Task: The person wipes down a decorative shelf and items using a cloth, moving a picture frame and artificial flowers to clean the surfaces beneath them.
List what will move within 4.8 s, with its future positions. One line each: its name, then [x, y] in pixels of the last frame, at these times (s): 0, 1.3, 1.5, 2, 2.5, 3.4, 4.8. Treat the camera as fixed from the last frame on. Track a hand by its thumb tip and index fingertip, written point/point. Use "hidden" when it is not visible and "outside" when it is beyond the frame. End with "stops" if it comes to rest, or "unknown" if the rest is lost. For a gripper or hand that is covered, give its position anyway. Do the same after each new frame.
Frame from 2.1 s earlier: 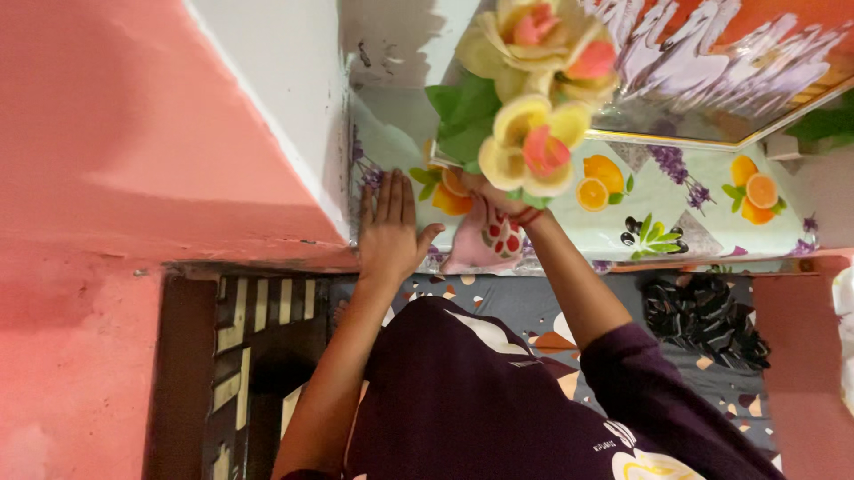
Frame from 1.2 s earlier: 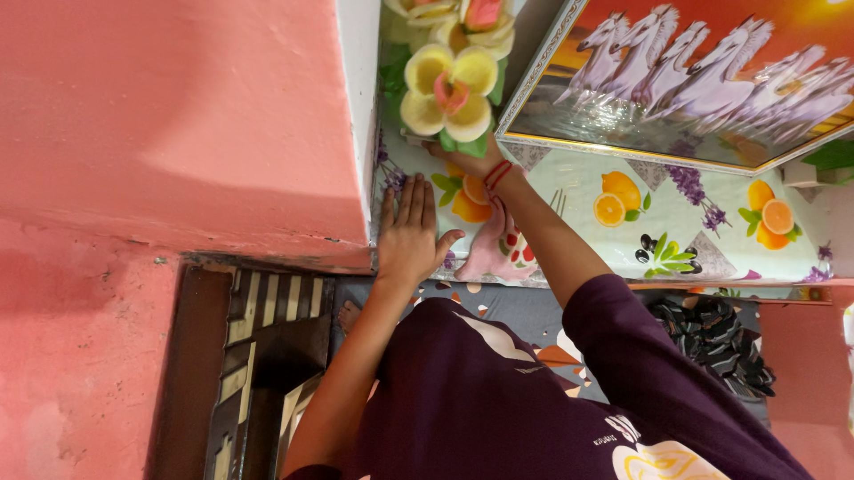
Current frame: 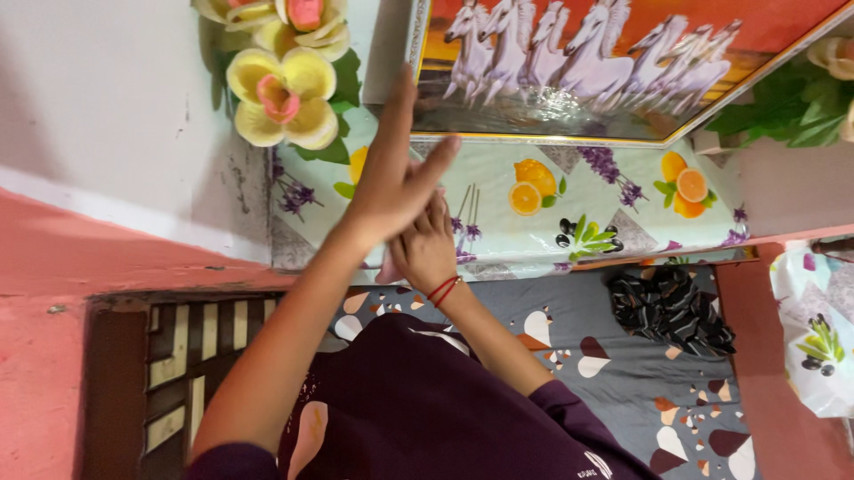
framed picture of white horses: [587, 56] [678, 203] [621, 316] [668, 458] [602, 403] [336, 343] [413, 320]
left hand: [445, 146]/[400, 81] [443, 174]/[448, 158] [456, 262]/[464, 249] [535, 449]/[535, 393] [540, 426]/[547, 405] [352, 330]/[353, 315] [367, 308]/[356, 286]
right hand: [390, 233]/[398, 197] [568, 272]/[612, 256] [753, 352]/[803, 357] outside [785, 433]/[728, 406] [545, 379]/[543, 379] [571, 388]/[571, 386]

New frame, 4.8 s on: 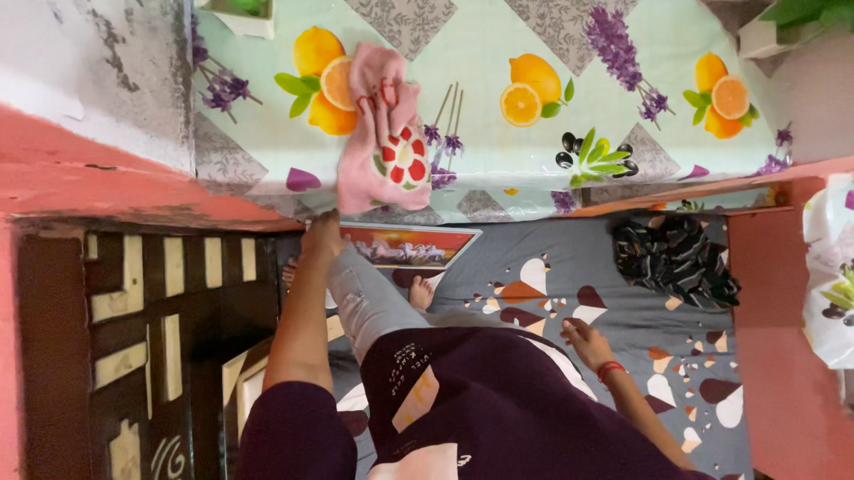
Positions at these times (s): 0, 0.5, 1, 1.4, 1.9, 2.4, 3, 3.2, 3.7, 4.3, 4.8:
framed picture of white horses: [398, 251] [379, 247] stops
pink cloth with flower motif: [383, 133] [383, 133] [344, 118] [347, 124] [301, 76] [312, 58] [302, 61] [314, 55] [381, 61] [320, 70] [335, 65]
left hand: [347, 235]/[336, 211] [371, 264]/[360, 245] [310, 167]/[307, 155] [264, 76]/[257, 56] [269, 85]/[253, 66] [262, 84]/[250, 58] [265, 81]/[254, 59] [263, 80]/[253, 58] [261, 78]/[252, 57] [256, 83]/[250, 59] [261, 80]/[247, 45]
right hand: [562, 320]/[562, 319] [526, 302]/[526, 296] [348, 151]/[357, 97] [357, 105]/[339, 67] [283, 22]/outside [306, 23]/outside [296, 16]/outside [307, 16]/outside [381, 17]/outside [302, 51]/[289, 5] [503, 32]/outside

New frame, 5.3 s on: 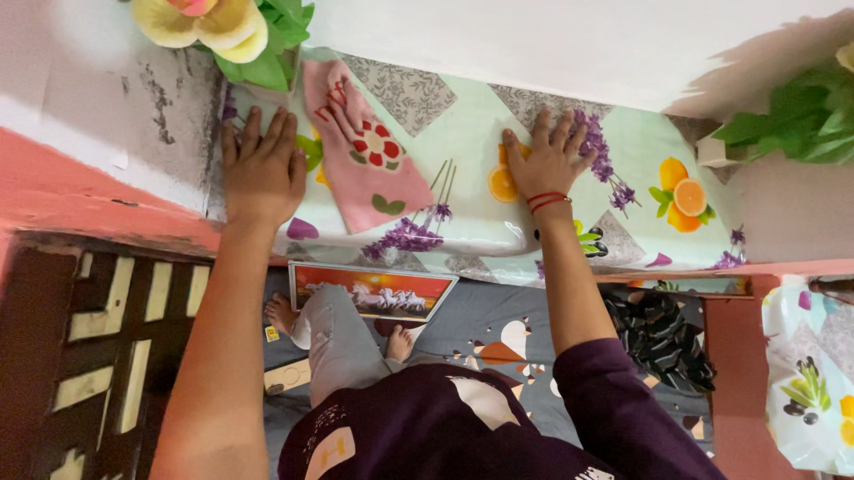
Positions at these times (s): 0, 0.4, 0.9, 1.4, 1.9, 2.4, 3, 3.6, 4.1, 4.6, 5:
pink cloth with flower motif: [363, 147] [355, 151] [431, 137] [397, 137] [332, 137] [443, 139] [399, 135] [457, 137] [351, 187] [355, 196] [355, 196]
left hand: [298, 153]/[289, 118] [302, 159]/[293, 124] [304, 154]/[291, 126] [305, 151]/[294, 126] [301, 149]/[279, 109] [297, 150]/[277, 108] [290, 146]/[285, 133] [290, 147]/[285, 136] [287, 150]/[281, 139] [390, 139]/[383, 107] [405, 127]/[390, 86]
right hand: [505, 134]/[543, 108] [317, 154]/[314, 116] [433, 125]/[421, 78] [405, 123]/[388, 83] [335, 118]/[314, 81] [445, 119]/[428, 73] [401, 113]/[389, 72] [465, 114]/[451, 80] [352, 165]/[340, 132] [510, 131]/[536, 101] [510, 132]/[536, 101]

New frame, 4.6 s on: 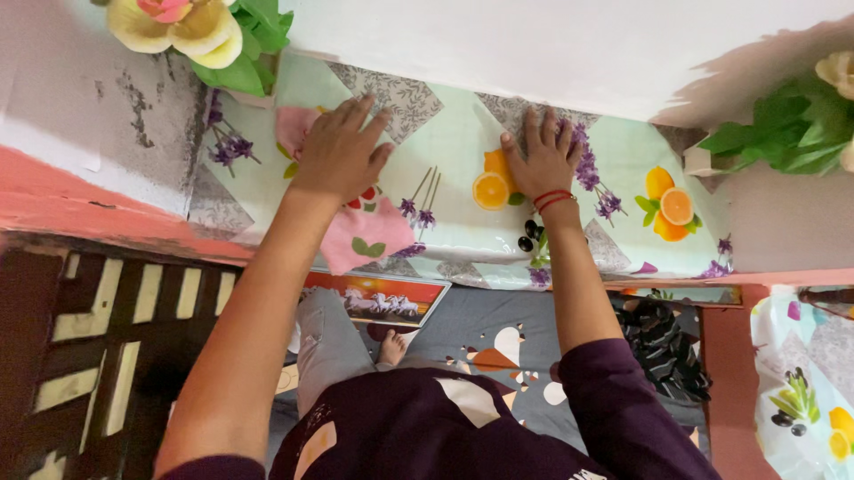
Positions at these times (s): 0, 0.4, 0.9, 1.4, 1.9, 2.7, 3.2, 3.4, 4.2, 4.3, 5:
pink cloth with flower motif: [347, 203] [347, 203] [348, 194] [324, 184] [326, 162] [325, 142] [413, 143] [338, 186] [416, 154] [448, 153] [465, 155]
left hand: [383, 144]/[378, 112] [399, 132]/[385, 91] [316, 125]/[303, 107] [289, 138]/[282, 112] [273, 161]/[263, 132] [273, 157]/[269, 137] [271, 155]/[268, 137] [275, 158]/[272, 140] stops
right hand: [505, 139]/[531, 110] [504, 140]/[531, 109] [467, 142]/[495, 106] [328, 189]/[314, 153] [293, 161]/[282, 131] [300, 120]/[296, 90] [417, 135]/[399, 84] [342, 168]/[316, 129] [431, 142]/[407, 102] [466, 139]/[441, 96] [476, 142]/[456, 99]

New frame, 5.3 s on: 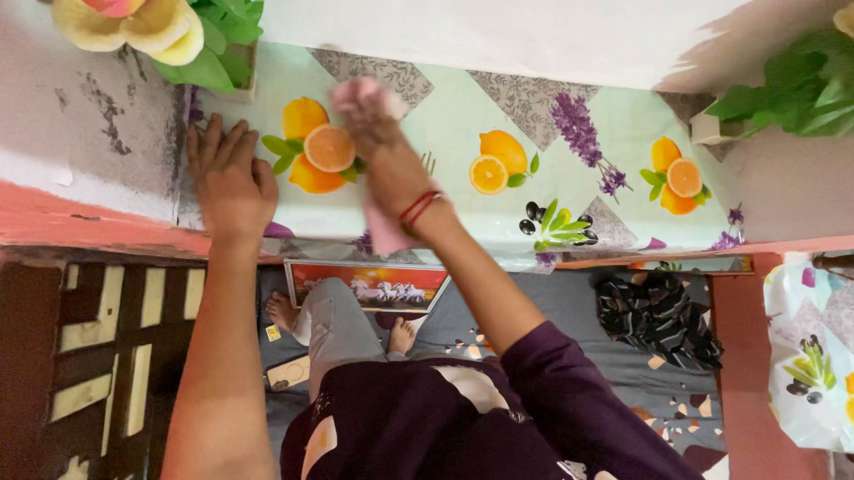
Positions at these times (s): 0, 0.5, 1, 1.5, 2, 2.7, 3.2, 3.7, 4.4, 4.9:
pink cloth with flower motif: [379, 163] [470, 150] [407, 175] [297, 197] [473, 180] [466, 197] [249, 202] [452, 212] [406, 232] [356, 214]
left hand: [255, 162]/[253, 143] [253, 165]/[250, 142] [255, 163]/[252, 139] [229, 158]/[217, 123] [229, 162]/[214, 128] [230, 162]/[236, 149] [225, 233]/[190, 183] [195, 269]/[136, 227] [200, 269]/[145, 229] [199, 267]/[182, 230]
right hand: [392, 148]/[362, 105] [472, 134]/[452, 81] [415, 156]/[392, 115] [278, 181]/[256, 150] [480, 163]/[461, 117] [475, 184]/[453, 139] [248, 210]/[226, 179] [451, 197]/[434, 150] [416, 229]/[398, 190] [358, 221]/[333, 185]

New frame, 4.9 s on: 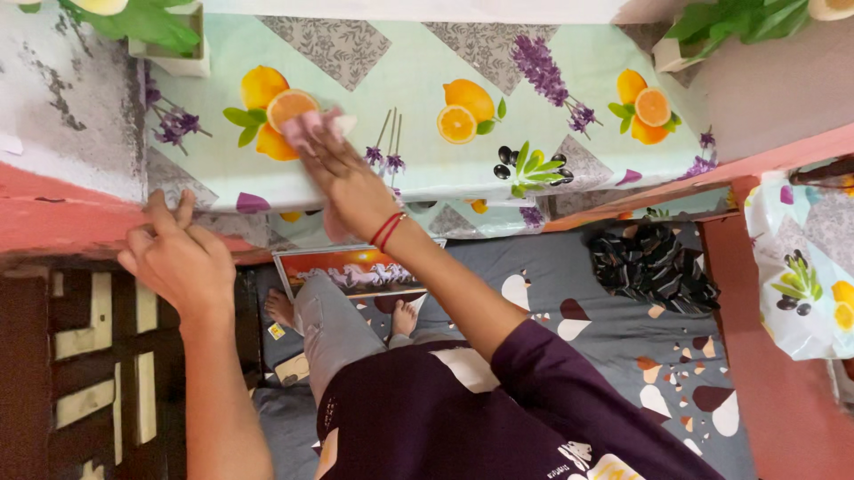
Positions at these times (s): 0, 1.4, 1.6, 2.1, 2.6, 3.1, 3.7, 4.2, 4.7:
pink cloth with flower motif: [334, 167] [379, 155] [465, 148] [399, 160] [552, 140] [421, 136] [345, 146] [528, 125] [399, 129]
left hand: [187, 232]/[164, 196] [332, 143]/[307, 100] [331, 143]/[307, 99] [330, 143]/[305, 99] stops
right hand: [337, 175]/[306, 138] [383, 155]/[367, 119] [473, 149]/[462, 104] [412, 173]/[395, 125] [546, 137]/[541, 89] [431, 131]/[406, 82] [360, 138]/[323, 96] [531, 103]/[516, 53] [407, 117]/[380, 76]

